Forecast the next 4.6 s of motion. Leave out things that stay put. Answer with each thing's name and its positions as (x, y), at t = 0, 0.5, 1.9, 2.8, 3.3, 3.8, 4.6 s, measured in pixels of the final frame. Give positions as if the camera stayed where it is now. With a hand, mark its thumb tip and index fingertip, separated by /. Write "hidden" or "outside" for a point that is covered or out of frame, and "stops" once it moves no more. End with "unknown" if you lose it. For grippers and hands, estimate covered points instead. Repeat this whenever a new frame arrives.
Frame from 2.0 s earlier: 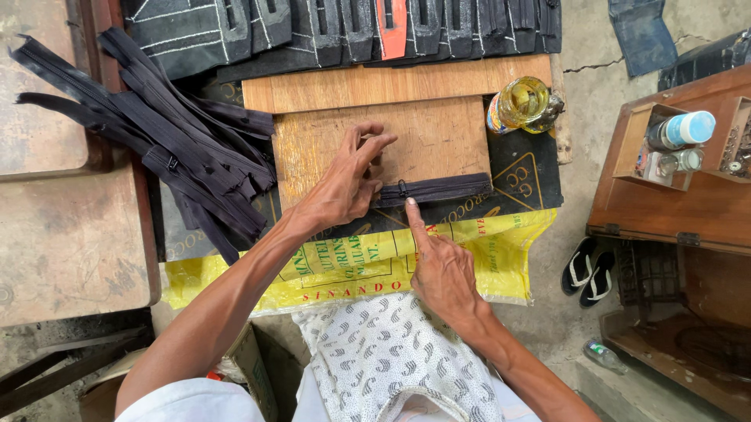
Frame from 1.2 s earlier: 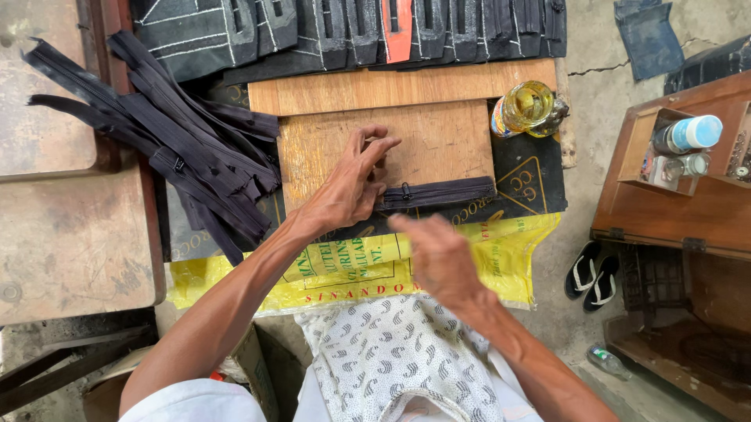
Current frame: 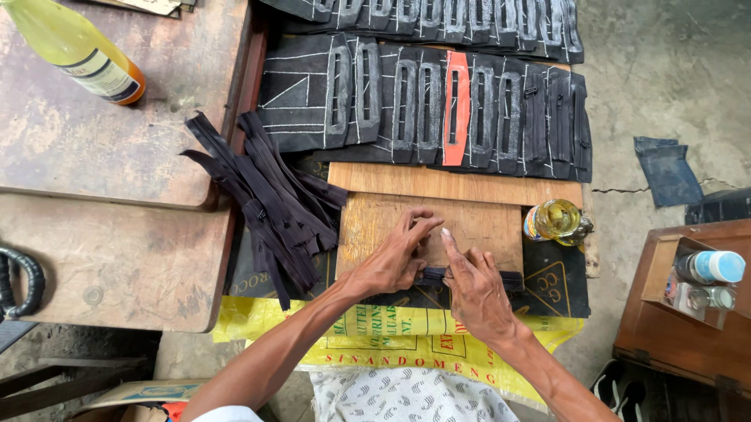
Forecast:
short dark zipper: (467, 279) (492, 223) (520, 126) stops
short dark zipper: hidden hidden hidden (403, 225) (477, 265) (481, 270) (489, 284)
left hand: (411, 262)/(441, 221) (417, 242)/(418, 205) (386, 275)/(404, 258) (419, 220)/(420, 196) (487, 286)/(497, 267) (501, 246)/(507, 257) (505, 279)/(498, 289)
right hand: (451, 279)/(448, 232) (495, 221)/(549, 155) (357, 180)/(358, 128) (478, 197)/(478, 150) (514, 232)/(561, 171) (512, 232)/(546, 185) (588, 286)/(611, 266)

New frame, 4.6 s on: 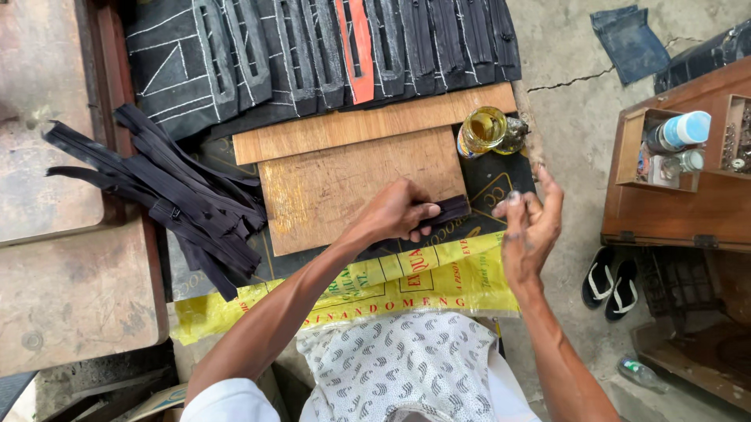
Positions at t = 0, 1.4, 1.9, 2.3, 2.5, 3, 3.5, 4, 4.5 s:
short dark zipper: (422, 217) (416, 212) (413, 212) stops
left hand: (436, 208)/(433, 219) (378, 217)/(374, 221) (375, 219)/(372, 217) (374, 220)/(371, 213) (373, 221)/(367, 215) (367, 227)/(380, 224) (365, 228)/(374, 203) (363, 228)/(374, 195) (369, 210)/(365, 188)
right hand: (515, 194)/(537, 166) (456, 216)/(476, 187) (436, 215)/(470, 182) (414, 220)/(463, 176) (406, 220)/(459, 174) (423, 216)/(465, 177) (432, 235)/(427, 211) (400, 246)/(391, 215) (395, 250)/(379, 222)

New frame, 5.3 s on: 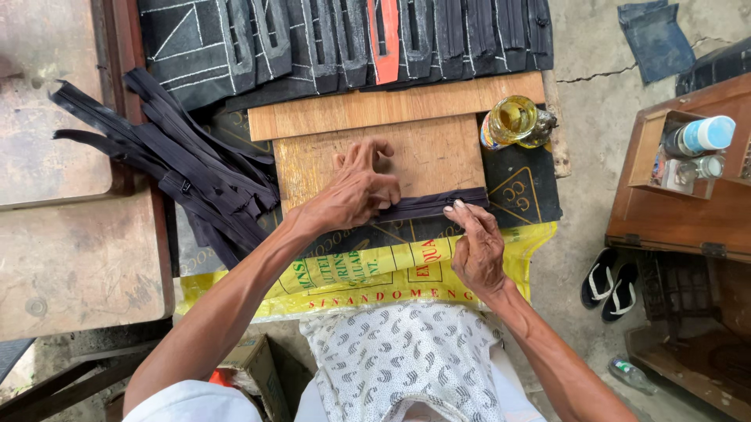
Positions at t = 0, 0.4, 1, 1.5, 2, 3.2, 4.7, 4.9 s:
left hand: (377, 210)/(393, 202) (371, 210)/(392, 205) (378, 212)/(393, 204) (377, 213)/(393, 207) (376, 208)/(393, 202) (380, 210)/(397, 184) (374, 205)/(391, 179) (374, 205)/(391, 179)
right hand: (470, 230)/(464, 201) (482, 220)/(479, 186) (542, 154)/(510, 126) (559, 159)/(541, 128) (628, 165)/(642, 159) (431, 277)/(432, 209) (400, 270)/(392, 208) (403, 270)/(393, 212)

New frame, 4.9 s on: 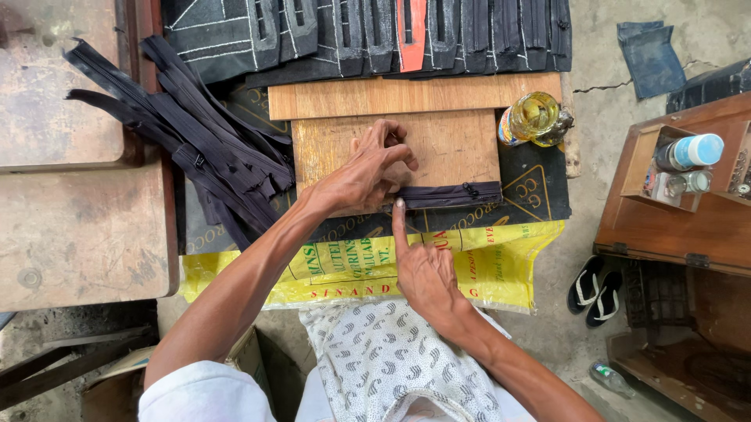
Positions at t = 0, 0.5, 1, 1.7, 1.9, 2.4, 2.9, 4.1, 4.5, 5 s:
right hand: (412, 263)/(407, 204) (418, 269)/(403, 206) (580, 137)/(552, 131) (516, 212)/(501, 191) (516, 214)/(502, 190) (517, 224)/(503, 191) (520, 232)/(503, 195) (506, 240)/(496, 198) (571, 149)/(556, 137) (593, 129)/(567, 134)

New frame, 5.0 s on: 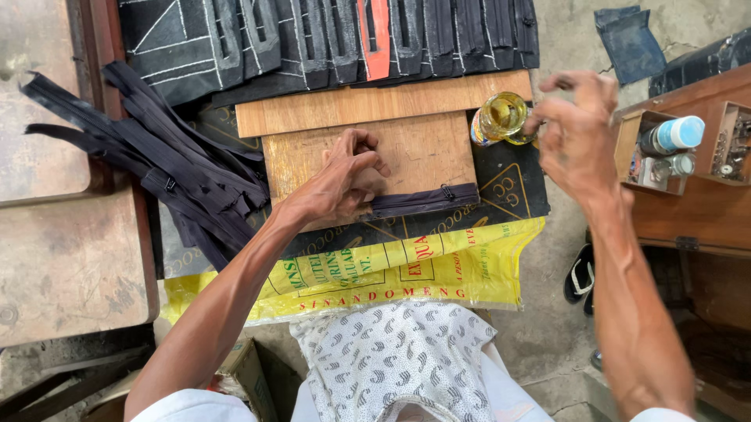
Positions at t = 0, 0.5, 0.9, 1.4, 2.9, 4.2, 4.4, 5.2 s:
left hand: (365, 205)/(382, 176) (368, 203)/(383, 171) (367, 204)/(383, 171) (366, 202)/(381, 170) (367, 204)/(382, 178) (403, 200)/(403, 181) (388, 174)/(399, 159) (368, 209)/(370, 199)
right hand: (559, 124)/(533, 131) (431, 265)/(449, 207) (436, 264)/(456, 205) (419, 270)/(432, 204) (407, 264)/(384, 206) (433, 201)/(427, 124) (425, 193)/(431, 109) (433, 185)/(466, 145)

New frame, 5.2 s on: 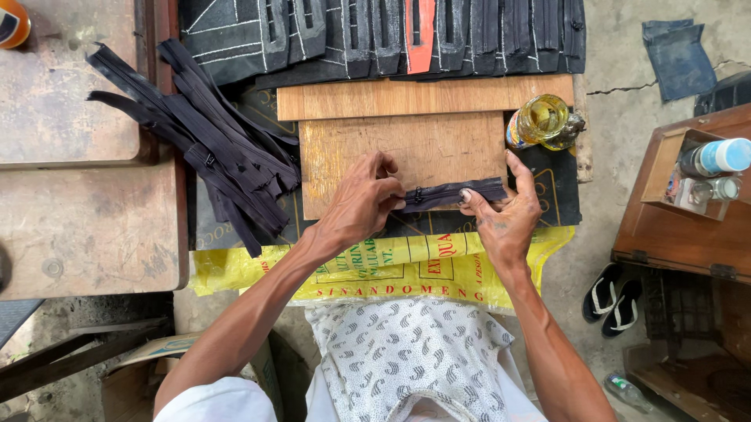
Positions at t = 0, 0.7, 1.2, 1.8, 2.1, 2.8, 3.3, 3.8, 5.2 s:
left hand: (398, 206)/(401, 196) (400, 207)/(402, 197) (389, 215)/(436, 205) (392, 219)/(435, 215) stops
right hand: (466, 188)/(503, 151) (469, 191)/(506, 153) (498, 199)/(538, 162) (497, 203)/(537, 163) (499, 206)/(538, 162) (508, 211)/(544, 184) (511, 224)/(538, 193) (450, 212)/(527, 184) (585, 151)/(561, 126)

